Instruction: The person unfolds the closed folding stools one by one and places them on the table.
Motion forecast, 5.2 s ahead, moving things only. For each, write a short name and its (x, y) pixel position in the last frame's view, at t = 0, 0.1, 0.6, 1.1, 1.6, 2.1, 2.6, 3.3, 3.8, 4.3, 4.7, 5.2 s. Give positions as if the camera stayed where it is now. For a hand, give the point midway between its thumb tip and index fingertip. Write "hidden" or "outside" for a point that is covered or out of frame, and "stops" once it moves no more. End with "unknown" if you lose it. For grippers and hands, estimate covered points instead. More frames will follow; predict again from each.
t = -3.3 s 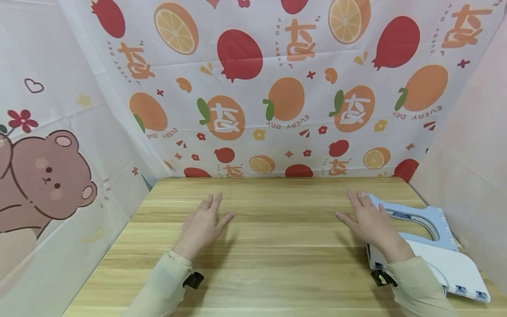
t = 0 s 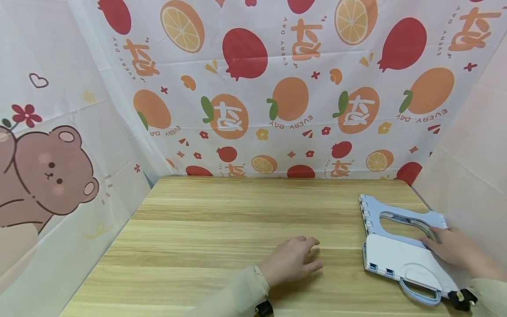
blue and white folding stool: hidden (408, 246) (392, 244) (383, 243) (378, 242) (371, 240) (363, 238) (346, 236) (334, 234) (319, 233) (309, 233) (303, 232)
left hand: (308, 256) (308, 256) (307, 254) (304, 252) (306, 253) (306, 254) (303, 256) (290, 247) (278, 241) (261, 228) (250, 223) (244, 216)

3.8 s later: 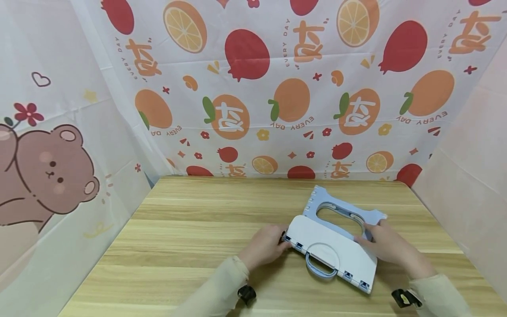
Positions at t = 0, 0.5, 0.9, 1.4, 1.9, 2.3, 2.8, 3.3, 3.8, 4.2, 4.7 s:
blue and white folding stool: (335, 235) (320, 233) (310, 233) (304, 233) (301, 234) (299, 235) (290, 230) (287, 228) (286, 227) (285, 224) (281, 219)
left hand: (279, 241) (262, 229) (251, 224) (245, 217) (245, 219) (247, 216) (244, 216) (236, 222) (236, 222) (236, 215) (233, 203)
right hand: (347, 231) (332, 235) (327, 250) (321, 255) (313, 258) (306, 262) (290, 265) (281, 262) (281, 262) (276, 254) (272, 246)

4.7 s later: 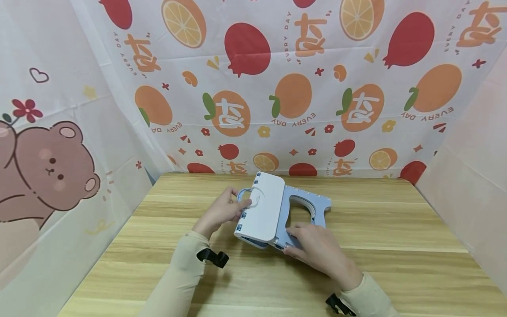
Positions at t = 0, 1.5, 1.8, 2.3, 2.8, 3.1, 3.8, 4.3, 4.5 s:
blue and white folding stool: (281, 217) (277, 207) (277, 205) (277, 203) (279, 200) (281, 198) stops
left hand: (233, 200) (236, 181) (237, 180) (240, 179) (245, 178) (252, 178) (259, 204) (266, 211) (266, 212)
right hand: (272, 244) (266, 229) (267, 227) (267, 224) (269, 220) (269, 217) (270, 216) (269, 220) (267, 224)

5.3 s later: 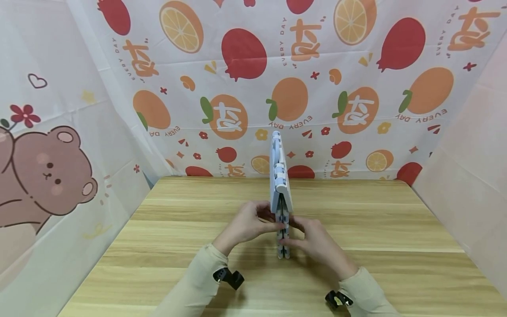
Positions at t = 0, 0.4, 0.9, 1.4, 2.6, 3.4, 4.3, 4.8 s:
blue and white folding stool: (281, 198) (283, 198) (286, 198) (283, 199) (281, 200) (283, 203) (286, 207) (285, 208)
left hand: (270, 222) (270, 222) (268, 222) (260, 222) (248, 226) (243, 230) (241, 234) (233, 182)
right hand: (266, 230) (269, 230) (275, 230) (277, 232) (287, 233) (294, 235) (298, 240) (316, 198)

